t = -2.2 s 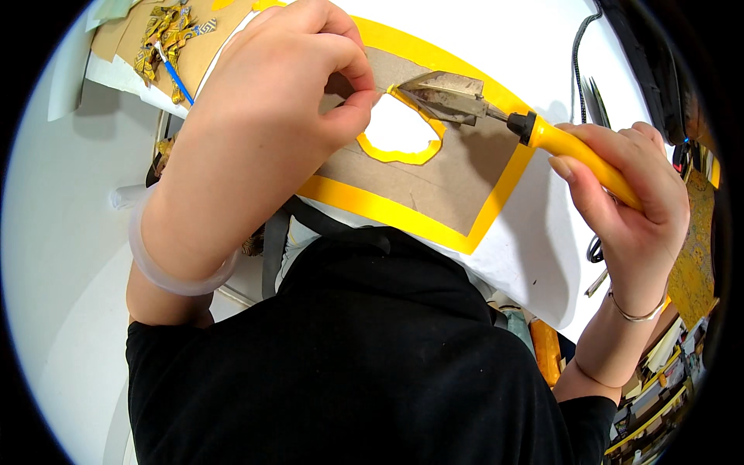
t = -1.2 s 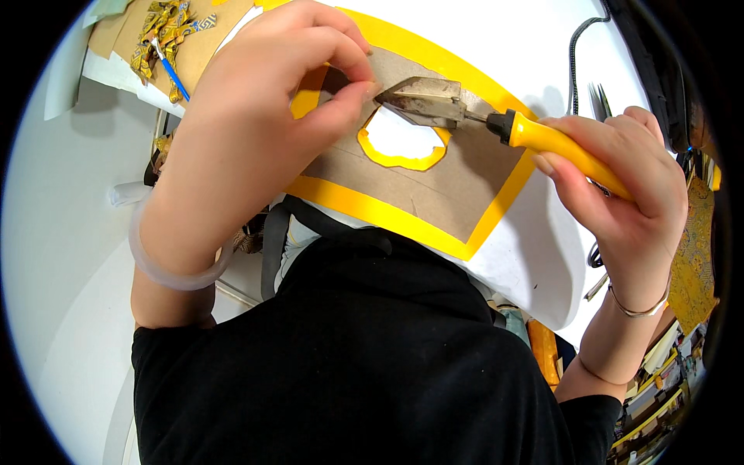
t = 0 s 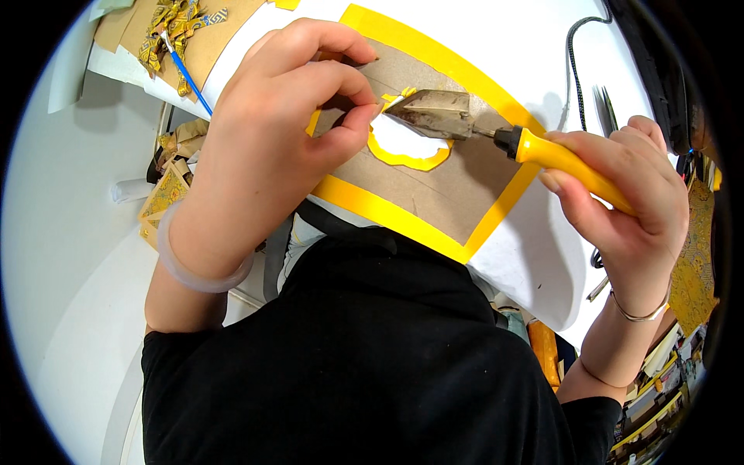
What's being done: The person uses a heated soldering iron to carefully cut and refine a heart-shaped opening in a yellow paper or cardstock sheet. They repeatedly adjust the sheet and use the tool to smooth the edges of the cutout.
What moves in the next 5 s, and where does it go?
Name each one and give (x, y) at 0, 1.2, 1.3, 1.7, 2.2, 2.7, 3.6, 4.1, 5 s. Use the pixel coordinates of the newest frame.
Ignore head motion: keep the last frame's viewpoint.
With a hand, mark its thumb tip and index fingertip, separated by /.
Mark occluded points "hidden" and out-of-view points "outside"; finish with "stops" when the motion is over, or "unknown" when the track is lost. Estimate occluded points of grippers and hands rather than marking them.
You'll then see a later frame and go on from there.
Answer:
mini iron with yellow handle: (509, 142) (518, 136) (518, 137) (511, 141) (510, 143) (517, 141) (494, 146) (484, 134) (532, 128)
left hand: (344, 103)/(347, 99) (336, 119)/(340, 111) (337, 118)/(339, 110) (342, 120)/(340, 111) (338, 118)/(339, 112) (349, 121)/(345, 110) (339, 117)/(339, 110) (327, 94)/(349, 79) (349, 121)/(345, 111)
right hand: (554, 176)/(564, 136) (563, 176)/(573, 134) (562, 178)/(572, 136) (558, 177)/(567, 138) (555, 180)/(566, 139) (561, 177)/(571, 138) (541, 182)/(553, 135) (531, 166)/(542, 124) (573, 166)/(581, 129)

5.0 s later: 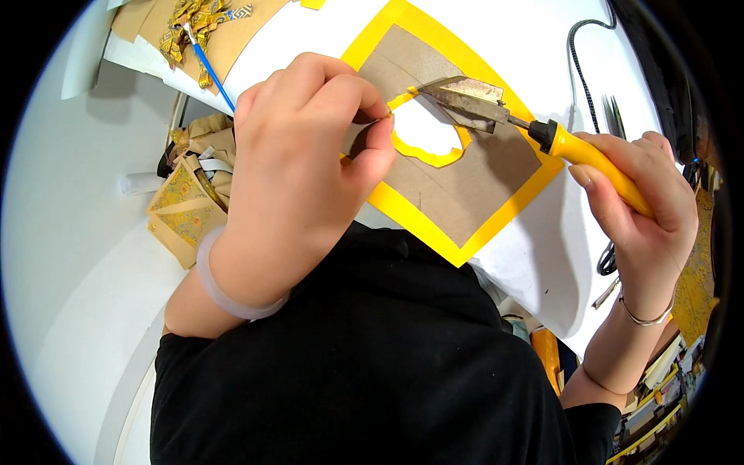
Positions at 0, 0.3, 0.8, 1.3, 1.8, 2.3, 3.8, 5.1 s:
mini iron with yellow handle: (543, 135) (532, 141) (531, 142) (512, 147) (503, 142) (542, 104) (563, 153) (543, 146)
left hand: (368, 122)/(366, 112) (357, 117)/(360, 108) (365, 120)/(368, 111) (354, 112)/(358, 106) (354, 106)/(359, 98) (352, 155)/(364, 97) (378, 124)/(373, 104) (370, 113)/(371, 106)
right hand: (581, 172)/(589, 137) (572, 177)/(579, 141) (571, 178)/(579, 143) (553, 180)/(565, 142) (543, 177)/(555, 136) (575, 144)/(584, 114) (587, 191)/(601, 167) (575, 186)/(586, 159)

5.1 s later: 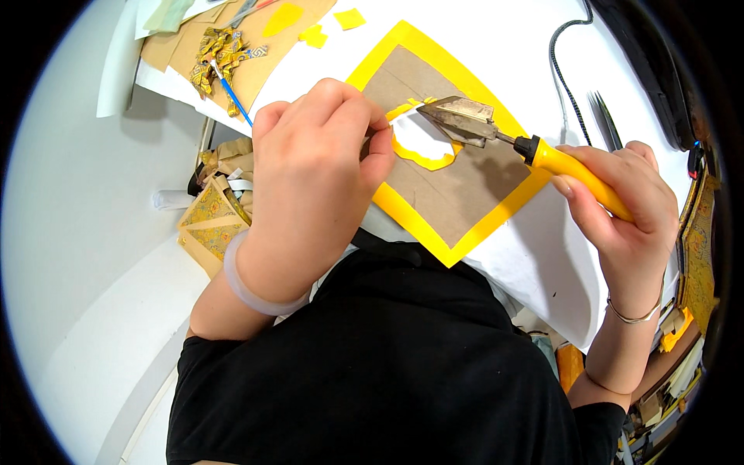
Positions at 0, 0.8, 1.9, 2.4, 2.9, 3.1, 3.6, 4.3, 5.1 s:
mini iron with yellow handle: (528, 149) (494, 147) (507, 147) (502, 146) (506, 144) (502, 144) (508, 143) stops
right hand: (562, 182)/(571, 156) (535, 180)/(547, 145) (545, 178)/(555, 143) (544, 177)/(555, 141) (546, 176)/(556, 140) (542, 177)/(554, 140) (549, 176)/(559, 141) stops

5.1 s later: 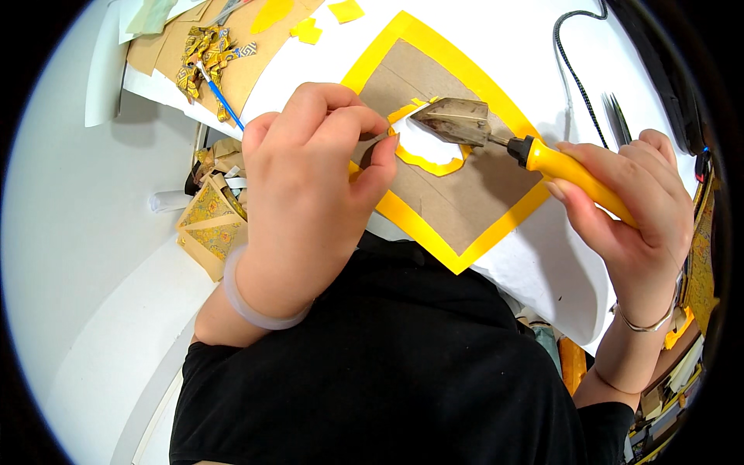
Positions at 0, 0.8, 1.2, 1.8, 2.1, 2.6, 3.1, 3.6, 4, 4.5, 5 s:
mini iron with yellow handle: (521, 150) (512, 151) (498, 153) (494, 152) (488, 148) (521, 134) (526, 143) (509, 154) (521, 146) (642, 73) (609, 113)
yellow-bordered cardboard sheet with cutout: (428, 138) (427, 137) (425, 138) (425, 137) (427, 138) (424, 136) (426, 136) (422, 136) (425, 136) (423, 144) (440, 149)
left hand: (375, 143)/(371, 129) (360, 133)/(358, 127) (359, 135)/(357, 126) (364, 134)/(362, 125) (360, 138)/(358, 126) (387, 143)/(363, 133) (372, 141)/(364, 133) (369, 145)/(359, 139) (379, 143)/(363, 122) (377, 192)/(375, 142) (407, 154)/(384, 138)
right hand: (562, 185)/(575, 150) (554, 187)/(568, 148) (542, 190)/(559, 146) (538, 188)/(554, 142) (536, 183)/(550, 139) (568, 176)/(576, 132) (569, 182)/(578, 141) (555, 190)/(567, 151) (564, 182)/(576, 143) (672, 128)/(687, 109) (635, 164)/(650, 147)

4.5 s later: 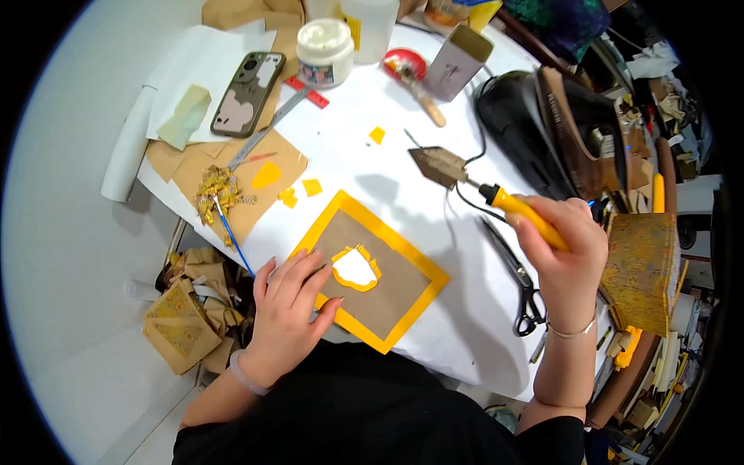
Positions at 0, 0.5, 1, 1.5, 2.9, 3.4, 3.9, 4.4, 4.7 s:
mini iron with yellow handle: (491, 194) (471, 229) (450, 252) (435, 259) hidden (490, 53) stops
yellow-bordered cardboard sheet with cutout: (357, 269) (367, 272) (366, 274) (366, 274) (354, 269) (332, 261) (443, 309) (467, 352) (485, 391)
small black thread snips: hidden hidden hidden hidden (544, 336) (544, 336) (557, 341) (466, 313) (473, 369)
left hand: (328, 301)/(328, 269) (347, 276)/(333, 266) (343, 271)/(335, 263) (335, 272)/(331, 268) (323, 313)/(328, 312) (291, 289)/(280, 245) (379, 293)/(390, 256) (377, 347)/(391, 293) (389, 386)/(410, 327)
right hand: (509, 221)/(523, 202) (489, 253)/(502, 237) (467, 272)/(477, 256) (459, 275)/(466, 257) (461, 40)/(470, 35) (597, 260)/(599, 267) (559, 346)/(562, 337) (465, 332)/(455, 304) (445, 391)/(434, 339)

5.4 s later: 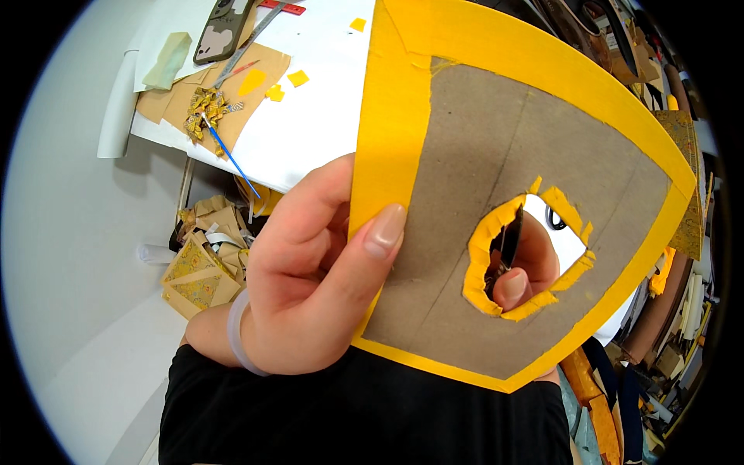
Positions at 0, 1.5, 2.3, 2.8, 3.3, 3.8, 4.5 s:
mini iron with yellow handle: outside outside outside outside (492, 82) (481, 86) (672, 86)
yellow-bordered cardboard sheet with cutout: (523, 244) (381, 121) (366, 141) (375, 142) (369, 145) (372, 150) (416, 182)
small black thread snips: (505, 253) (596, 238) (588, 246) stops
left hand: (387, 228)/(398, 141) (325, 145)/(323, 114) (290, 175)/(275, 146) (355, 170)/(338, 129) (356, 164)/(335, 148) (326, 203)/(313, 160) (382, 235)/(397, 209)
right hand: (495, 272)/(463, 212) (589, 236)/(595, 232) outside unknown

